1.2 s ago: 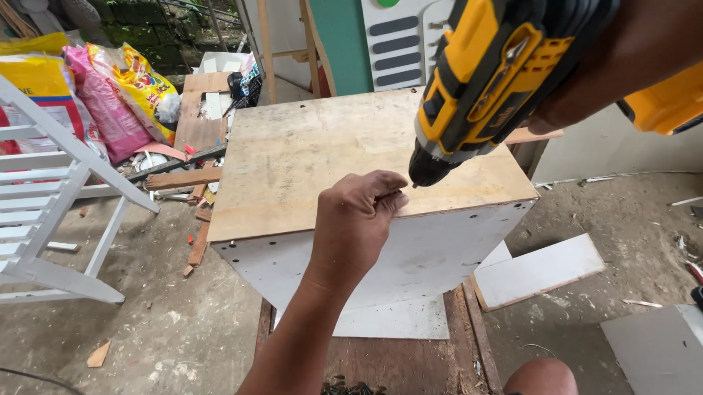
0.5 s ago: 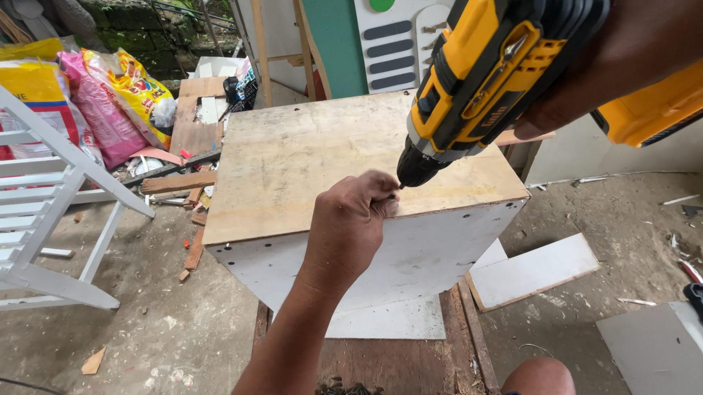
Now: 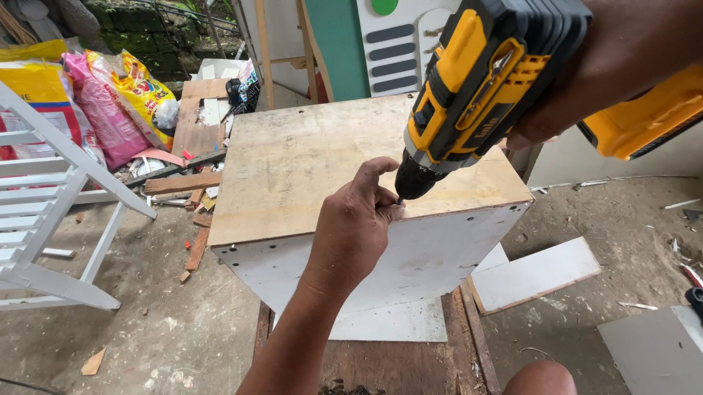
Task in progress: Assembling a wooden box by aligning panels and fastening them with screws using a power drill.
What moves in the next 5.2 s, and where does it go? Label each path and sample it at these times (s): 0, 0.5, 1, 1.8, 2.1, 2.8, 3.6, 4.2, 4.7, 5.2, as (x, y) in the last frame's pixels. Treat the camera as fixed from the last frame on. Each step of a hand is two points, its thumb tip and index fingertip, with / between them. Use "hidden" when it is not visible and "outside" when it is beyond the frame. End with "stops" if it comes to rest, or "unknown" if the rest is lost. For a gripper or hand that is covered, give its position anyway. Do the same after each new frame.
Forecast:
yellow and black cordless drill: hidden hidden (474, 91) (476, 80) (538, 67) (579, 45) (583, 43) (551, 66) (530, 81) (502, 87)
left hand: (400, 206)/(397, 167) (400, 208)/(399, 166) (393, 213)/(398, 167) (399, 210)/(397, 169) (385, 191)/(391, 171) (388, 195)/(392, 187) (390, 201)/(399, 211) (402, 209)/(406, 206) (396, 211)/(392, 172) (391, 211)/(396, 179)

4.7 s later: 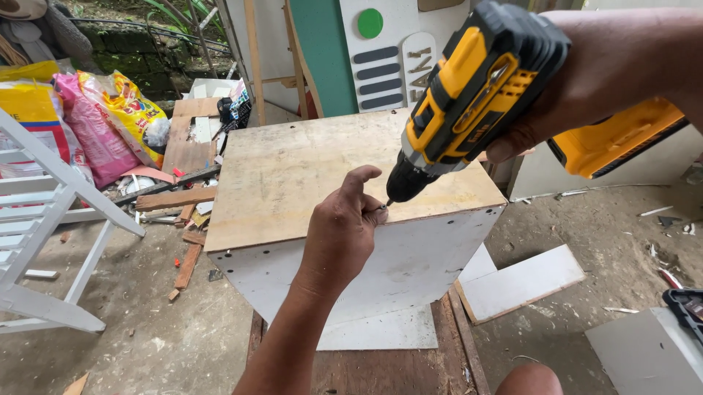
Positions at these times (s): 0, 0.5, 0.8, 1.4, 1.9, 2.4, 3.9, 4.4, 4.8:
yellow and black cordless drill: (492, 93) (466, 97) (451, 100) (426, 99) (433, 97) (429, 98) (428, 93) (428, 97) (428, 102)
left hand: (381, 211)/(376, 175) (377, 212)/(380, 181) (383, 215)/(381, 177) (384, 215)/(381, 179) (383, 213)/(381, 177) (379, 215)/(378, 174) (356, 218)/(362, 177) stops
right hand: (585, 160)/(536, 132) (479, 163)/(444, 141) (467, 164)/(434, 135) (460, 146)/(424, 127) (463, 146)/(424, 126) (466, 149)/(430, 121) (461, 149)/(446, 140) (459, 151)/(443, 141) (460, 155)/(458, 148)

